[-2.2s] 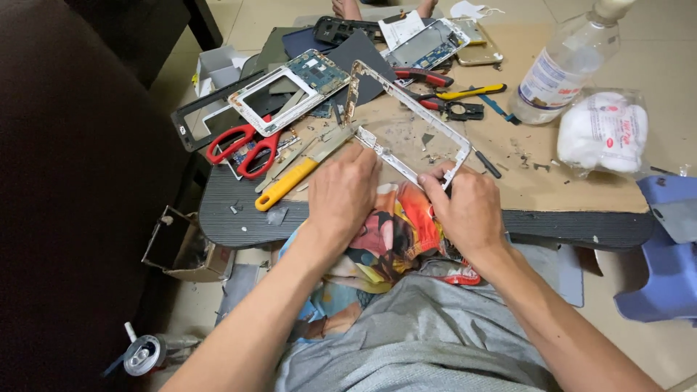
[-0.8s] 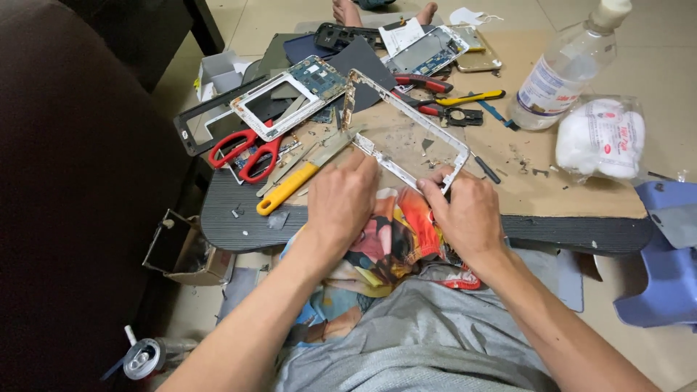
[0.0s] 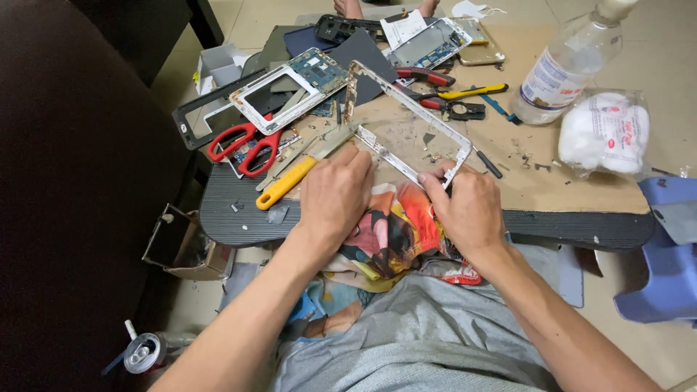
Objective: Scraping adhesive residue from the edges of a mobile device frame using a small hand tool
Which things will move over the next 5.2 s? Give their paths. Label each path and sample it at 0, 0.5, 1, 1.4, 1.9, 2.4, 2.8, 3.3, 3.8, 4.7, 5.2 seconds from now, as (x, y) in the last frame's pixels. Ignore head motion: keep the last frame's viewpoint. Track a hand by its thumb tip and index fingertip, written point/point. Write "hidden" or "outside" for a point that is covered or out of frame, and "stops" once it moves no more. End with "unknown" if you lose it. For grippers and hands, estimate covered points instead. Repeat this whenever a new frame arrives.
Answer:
white rectangular phone frame: (408, 125) (411, 124) (410, 125) (410, 124) (410, 125) (409, 125) (413, 124) (412, 125) (417, 126) (429, 120) (448, 124)
left hand: (374, 164)/(362, 174) (384, 172)/(373, 175) (382, 160)/(366, 168) (382, 161)/(369, 169) (381, 161)/(368, 168) (377, 160)/(365, 166) (377, 159)/(365, 167) (377, 157)/(366, 166) (378, 156)/(370, 160) (384, 154)/(378, 156) (384, 148)/(378, 152)
right hand: (420, 178)/(432, 186) (424, 179)/(434, 184) (424, 178)/(434, 184) (423, 178)/(433, 186) (424, 177)/(432, 189) (423, 178)/(431, 186) (423, 179)/(430, 188) (422, 181)/(430, 190) (427, 183)/(429, 192) (443, 153)/(456, 116) (417, 166)/(426, 158)

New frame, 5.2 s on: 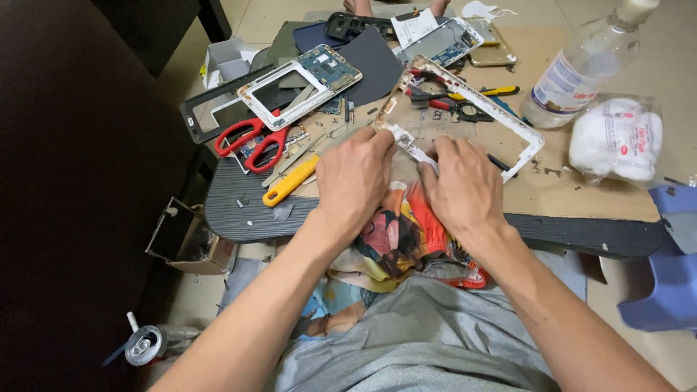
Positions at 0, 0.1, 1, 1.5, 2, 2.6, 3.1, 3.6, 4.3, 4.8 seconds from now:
white rectangular phone frame: (457, 124) (458, 123) (455, 128) (454, 125) (453, 127) (453, 128) (453, 128) (452, 128) (453, 128) (451, 138)
left hand: (392, 146)/(386, 150) (393, 154)/(384, 157) (399, 160)/(393, 164) (399, 163)/(393, 168) (399, 167)/(393, 170) (397, 165)/(391, 170) (394, 163)/(391, 167) (395, 159)/(391, 165) (395, 157)/(390, 163) (393, 155)/(389, 159)

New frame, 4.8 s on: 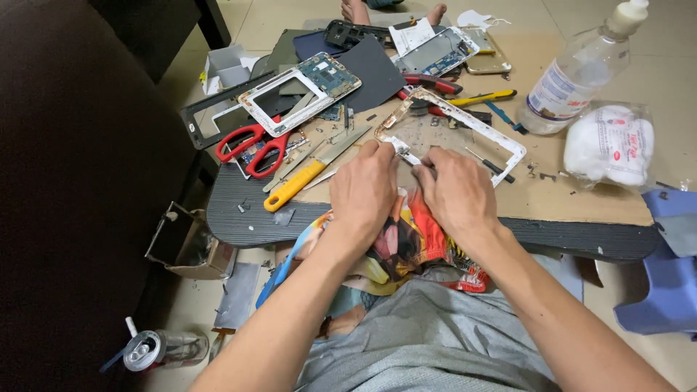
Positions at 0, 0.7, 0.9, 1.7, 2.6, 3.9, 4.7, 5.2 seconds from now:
small thin metal scraper blade: hidden (382, 158) (380, 153) (391, 157) (401, 164) hidden hidden hidden
left hand: (394, 158)/(390, 163) (386, 166)/(374, 168) (382, 164)/(373, 164) (388, 167)/(381, 167) (393, 172)/(393, 172) (390, 166)/(382, 171) stops
right hand: (420, 168)/(424, 169) (412, 167)/(419, 160) (399, 154)/(408, 148) (417, 160)/(412, 149) (417, 167)/(421, 158) (409, 173)/(415, 177) stops

